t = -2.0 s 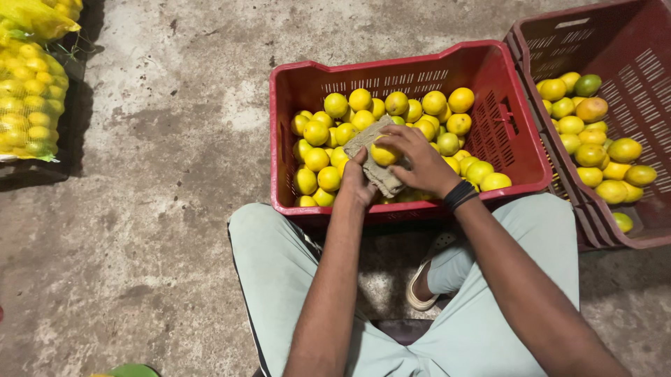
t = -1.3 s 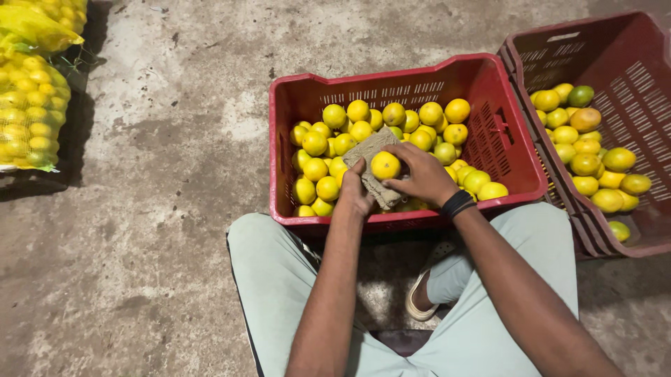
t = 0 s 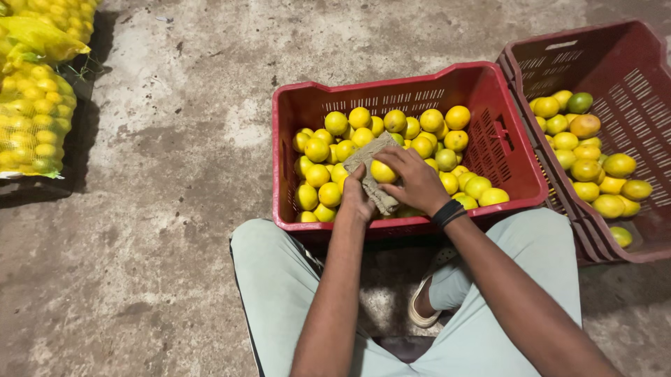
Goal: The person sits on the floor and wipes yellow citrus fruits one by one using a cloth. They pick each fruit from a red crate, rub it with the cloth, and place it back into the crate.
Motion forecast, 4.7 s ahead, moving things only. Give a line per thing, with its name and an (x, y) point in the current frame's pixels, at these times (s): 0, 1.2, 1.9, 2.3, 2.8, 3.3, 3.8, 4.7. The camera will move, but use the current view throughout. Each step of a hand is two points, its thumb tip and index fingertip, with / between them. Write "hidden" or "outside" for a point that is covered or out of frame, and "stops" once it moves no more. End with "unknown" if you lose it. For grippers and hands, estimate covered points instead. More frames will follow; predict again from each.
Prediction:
grey-beige cloth: (372, 172) (416, 183) (405, 184) (387, 176) (382, 175) (390, 174) (385, 177) (380, 171)
yellow citrus fruit: (385, 170) (577, 108) stops
yellow citrus fruit: hidden (363, 166) (410, 140) (403, 178) (397, 168) (405, 174) (404, 170) (396, 161)
left hand: (362, 163)/(379, 160) (405, 190)/(404, 179) (393, 175)/(401, 171) (376, 166)/(392, 163) (369, 164)/(383, 159) (381, 164)/(395, 164) (373, 165)/(385, 164) (362, 160)/(377, 156)
right hand: (380, 191)/(377, 159) (352, 181)/(347, 160) (405, 160)/(418, 125) (400, 193)/(408, 165) (396, 185)/(407, 155) (394, 189)/(402, 161) (394, 186)/(402, 155) (394, 174)/(404, 148)

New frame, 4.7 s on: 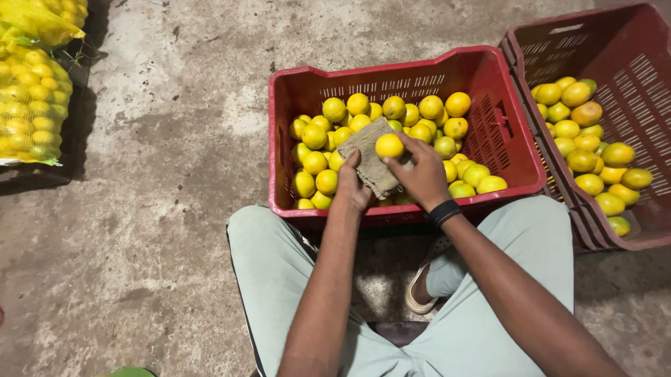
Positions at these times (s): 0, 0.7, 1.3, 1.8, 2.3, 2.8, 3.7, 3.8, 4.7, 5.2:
yellow citrus fruit: (389, 148) (370, 165) (369, 168) (373, 164) (375, 163) (376, 157) (379, 154) (381, 149) (373, 162) (376, 161)
right hand: (387, 161)/(396, 134) (375, 184)/(371, 149) (374, 181)/(372, 149) (377, 177)/(376, 145) (379, 171)/(381, 144) (375, 171)/(378, 143) (380, 164)/(386, 134) (382, 161)/(391, 131) (377, 172)/(379, 145) (377, 168)/(380, 144)

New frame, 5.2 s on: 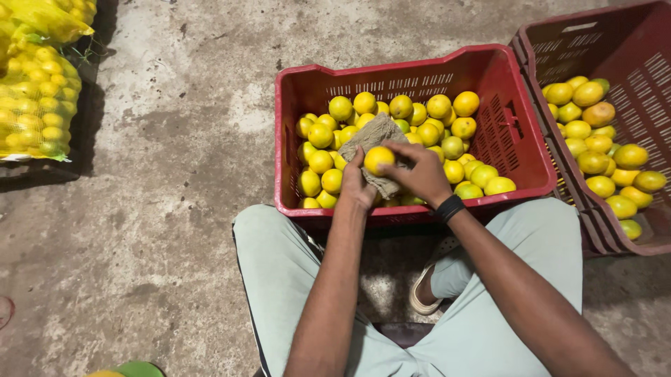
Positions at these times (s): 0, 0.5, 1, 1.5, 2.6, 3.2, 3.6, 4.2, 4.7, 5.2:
right hand: (380, 168)/(384, 143) (381, 173)/(379, 151) (380, 177)/(382, 149) (384, 169)/(384, 144) (380, 175)/(380, 142) (380, 179)/(376, 147) (379, 176)/(376, 146) (378, 181)/(375, 148) stops

